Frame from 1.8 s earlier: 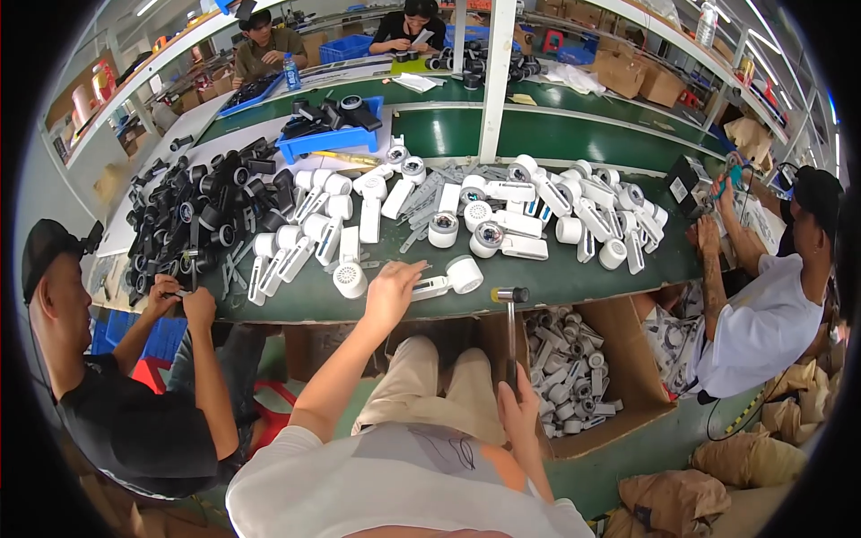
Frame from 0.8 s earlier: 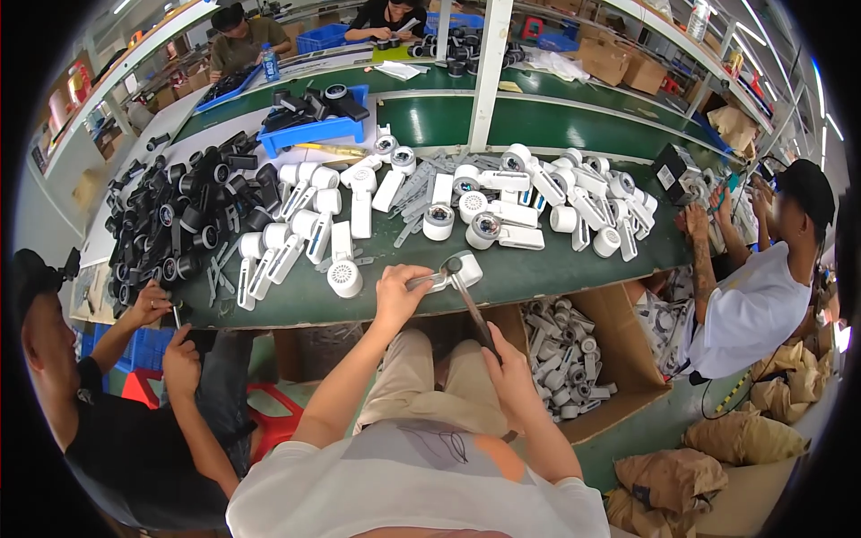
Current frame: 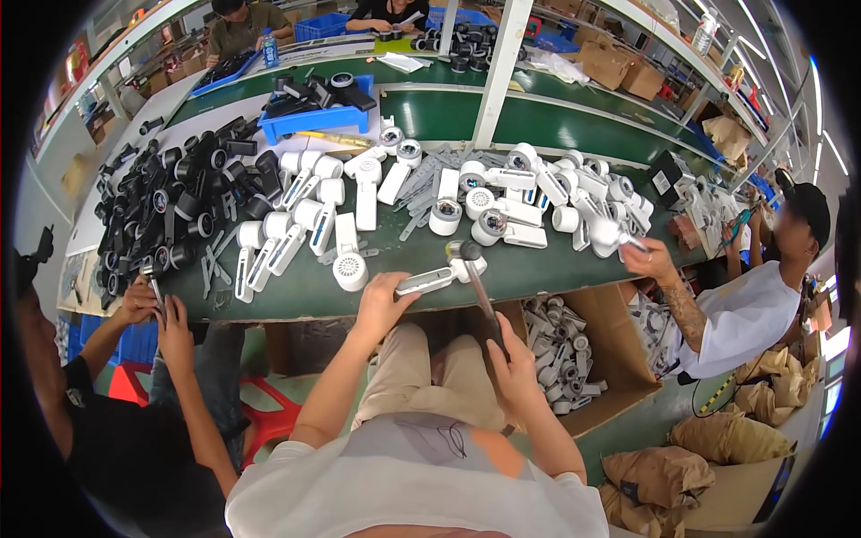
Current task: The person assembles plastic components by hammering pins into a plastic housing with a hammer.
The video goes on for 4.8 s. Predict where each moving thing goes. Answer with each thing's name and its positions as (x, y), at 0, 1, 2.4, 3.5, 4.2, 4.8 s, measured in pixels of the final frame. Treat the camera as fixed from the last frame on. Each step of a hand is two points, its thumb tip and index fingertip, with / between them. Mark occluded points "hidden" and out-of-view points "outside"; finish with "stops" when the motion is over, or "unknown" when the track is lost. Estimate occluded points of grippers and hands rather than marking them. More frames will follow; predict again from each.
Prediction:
small hammer with yellow and black head: (484, 299) (437, 322) (496, 322) (579, 366) (537, 351) (507, 340)
white handheld fan housing: (441, 277) (443, 276) (459, 299) hidden hidden hidden
white handheld fan housing: hidden (561, 258) (561, 258) (543, 256) (491, 267) (438, 273)
gray plastic insert strip: (425, 281) (427, 282) (438, 307) hidden hidden hidden
left hand: (416, 294)/(408, 276) (414, 297)/(407, 284) (429, 320)/(425, 304) (537, 257)/(541, 247) (483, 271)/(493, 260) (436, 285)/(446, 278)
right hand: (492, 343)/(502, 311) (456, 366)/(458, 336) (500, 362)/(513, 338) (558, 405)/(573, 386) (523, 394)/(536, 372) (498, 387)/(510, 362)

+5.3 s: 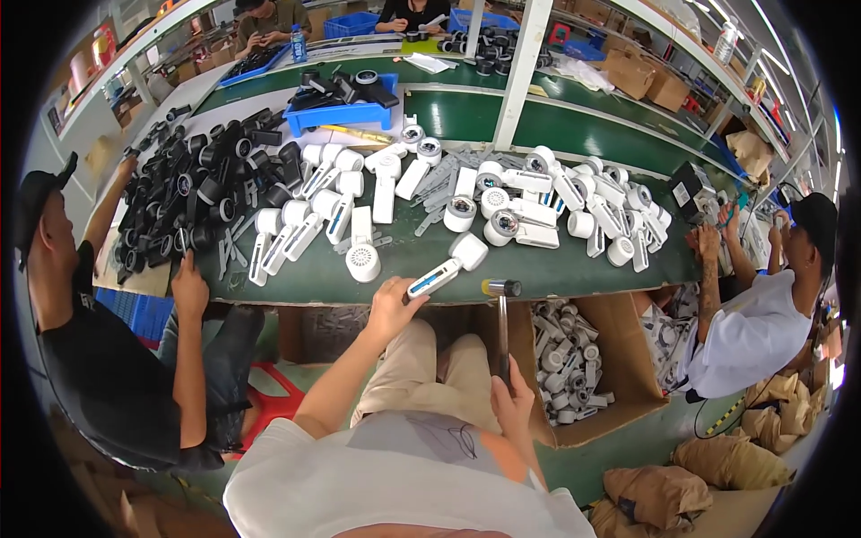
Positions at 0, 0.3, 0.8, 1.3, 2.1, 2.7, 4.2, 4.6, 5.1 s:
small hammer with yellow and black head: (503, 334) (499, 332) (512, 331) (509, 335) (498, 325) (483, 292) (443, 315) (471, 308) (473, 309)
gray plastic insert strip: hidden hidden (421, 232) (436, 248) (439, 266) (437, 272) (442, 275) (433, 279) (432, 278)
left hand: (423, 298)/(416, 284) (414, 282)/(414, 266) (415, 235)/(422, 227) (433, 248)/(436, 243) (444, 272)/(450, 262) (442, 274)/(442, 267) (430, 292)/(421, 271) stops
right hand: (494, 381)/(503, 355) (491, 379)/(500, 354) (500, 377)/(509, 355) (499, 381)/(506, 358) (495, 371)/(502, 347) (501, 331)/(506, 302) (465, 354)/(466, 323) (482, 353)/(488, 323) (482, 354)/(492, 325)

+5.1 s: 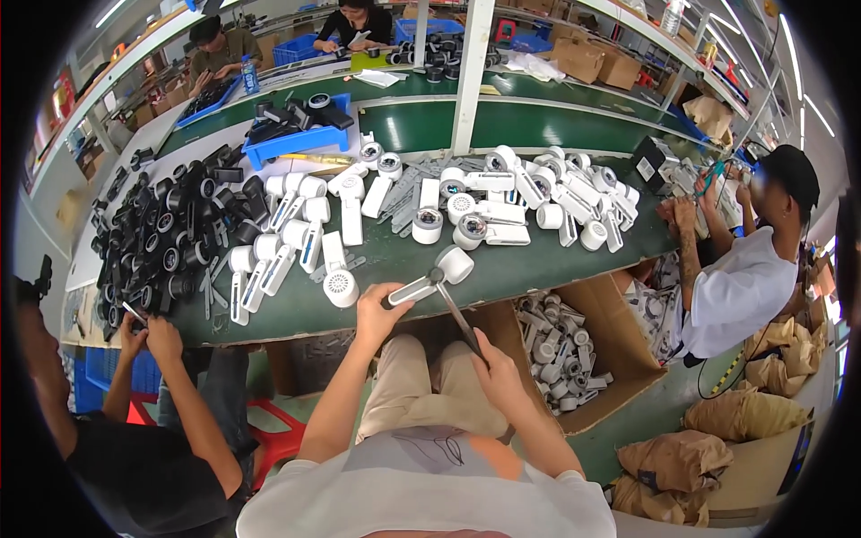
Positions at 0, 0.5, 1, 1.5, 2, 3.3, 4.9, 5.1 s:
small hammer with yellow and black head: (456, 315) (518, 328) (549, 337) (515, 329) (484, 328) (503, 330) (462, 318) (462, 303)
white handheld fan housing: (432, 280) (518, 305) hidden hidden hidden hidden hidden hidden
white handheld fan housing: (490, 233) (490, 233) (486, 237) (442, 269) (425, 266) (420, 287) (430, 286) (431, 287)
gray plastic insert strip: (410, 291) (496, 305) hidden hidden hidden hidden hidden hidden
left hand: (408, 302)/(401, 286) (491, 316)/(490, 297) (521, 259)/(511, 235) (423, 311)/(442, 296) (405, 295)/(402, 285) (392, 222)/(386, 213) (409, 291)/(413, 277) (409, 290)/(413, 278)
right hand: (473, 357)/(477, 327) (513, 371)/(524, 344) (537, 382)/(548, 359) (508, 378)/(513, 356) (485, 375)/(489, 350) (497, 375)/(502, 353) (471, 365)/(477, 336) (476, 348)/(481, 316)

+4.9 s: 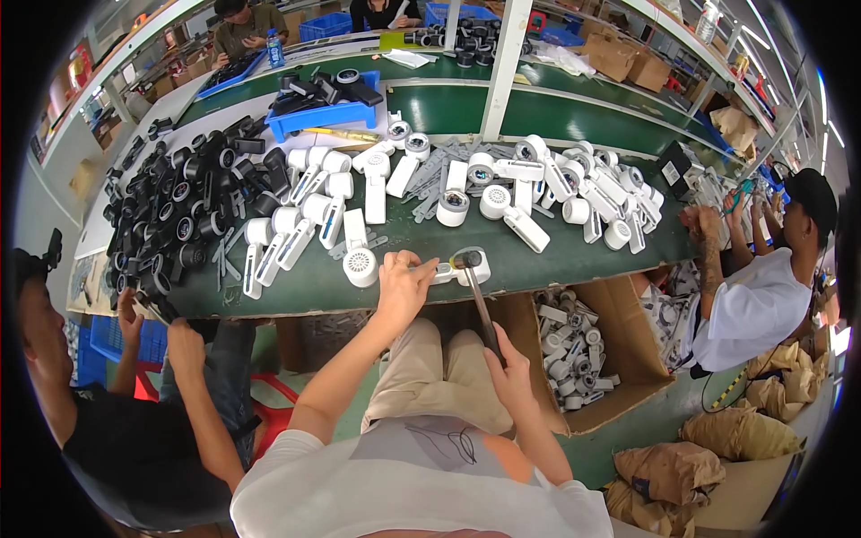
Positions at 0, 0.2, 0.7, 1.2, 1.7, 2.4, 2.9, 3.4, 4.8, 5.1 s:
small hammer with yellow and black head: (482, 307) (484, 292) (483, 289) (465, 303) (445, 320) (447, 314) (512, 312) (589, 351) (505, 318) (511, 315)
white handheld fan housing: (449, 272) (450, 273) (463, 274) (460, 274) (463, 273) (457, 267) (467, 283) hidden hidden hidden
white handheld fan housing: hidden hidden hidden (581, 242) (581, 242) (581, 242) (581, 242) (578, 241) (477, 269) (476, 269)
gray plastic insert strip: (430, 268) (431, 269) (441, 276) (434, 280) (442, 279) (440, 273) (456, 291) hidden hidden hidden
left hand: (430, 275)/(435, 261) (430, 274)/(434, 262) (439, 281)/(437, 259) (427, 289)/(421, 278) (433, 291)/(424, 278) (428, 288)/(422, 274) (449, 302)/(445, 289) (602, 277)/(604, 254) (439, 280)/(437, 272) (433, 243)/(432, 240)
right hand: (487, 355)/(495, 327) (494, 338)/(502, 307) (502, 337)/(507, 304) (486, 351)/(491, 320) (470, 361)/(470, 330) (472, 359)/(475, 329) (514, 355)/(526, 328) (568, 391)/(583, 372) (503, 365)/(509, 340) (505, 361)/(512, 338)

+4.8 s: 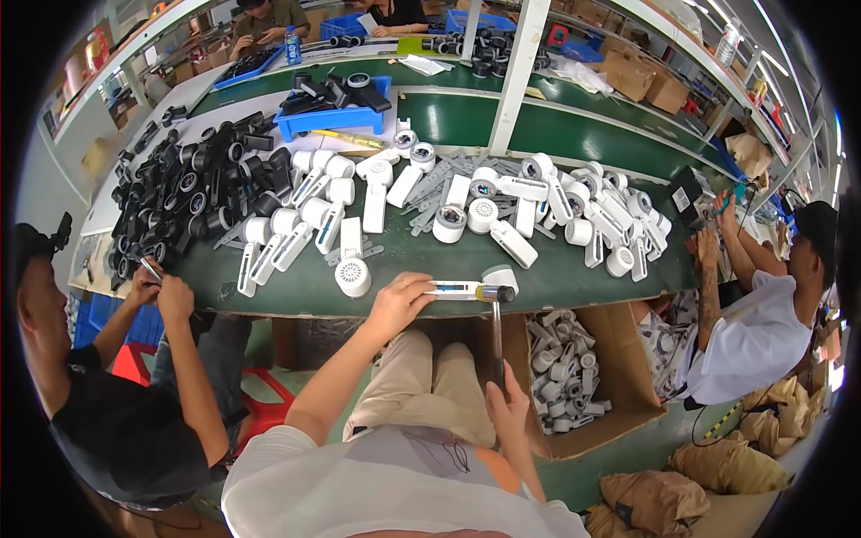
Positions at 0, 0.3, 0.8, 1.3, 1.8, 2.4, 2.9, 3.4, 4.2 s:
small hammer with yellow and black head: (496, 339) (503, 336) (516, 343) (506, 347) (501, 347) (499, 317) (480, 317) (466, 323) (467, 325)
left hand: (433, 295)/(431, 287) (430, 257)/(429, 254) (411, 227)/(413, 223) (450, 290)/(464, 274) (463, 291)/(469, 278) (464, 289)/(465, 274) (444, 296)/(442, 278) (444, 299)/(439, 278) (440, 302)/(436, 283)
right hand: (489, 386)/(499, 361) (492, 382)/(501, 359) (504, 386)/(516, 364) (494, 395)/(506, 370) (492, 396)/(504, 370) (511, 363)/(520, 335) (492, 370)/(501, 339) (482, 368)/(490, 338) (476, 367)/(486, 337)

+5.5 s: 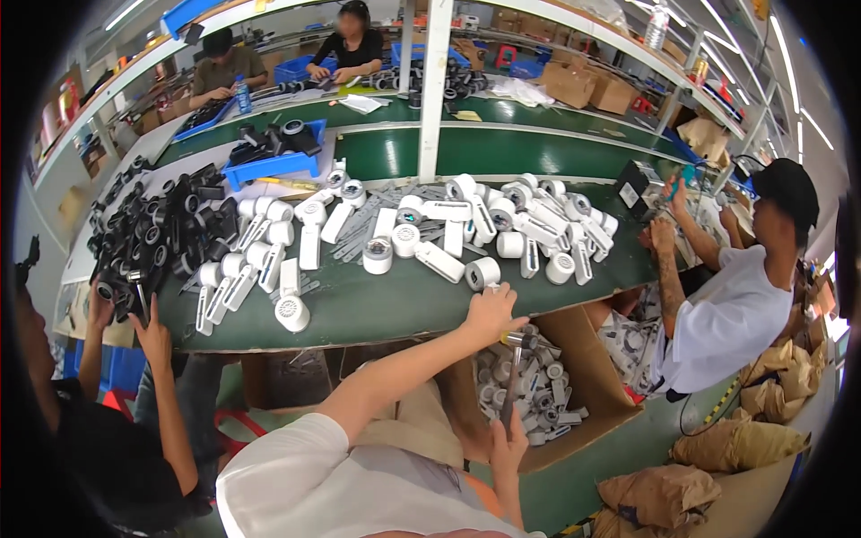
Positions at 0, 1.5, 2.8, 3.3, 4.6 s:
small hammer with yellow and black head: (513, 379) (455, 351) (459, 355) (455, 358) (458, 364)
white handheld fan housing: (492, 288) (418, 309) (409, 310) stops
gray plastic insert strip: hidden hidden hidden (357, 270) (375, 299)
left hand: (522, 320)/(508, 300) (390, 314)/(402, 304) (361, 261)/(356, 253) (350, 257)/(352, 260) (376, 316)/(376, 308)
right hand: (493, 423)/(507, 402) (446, 396)/(455, 374) (449, 398)/(458, 377) (447, 404)/(455, 381) (447, 410)/(457, 387)

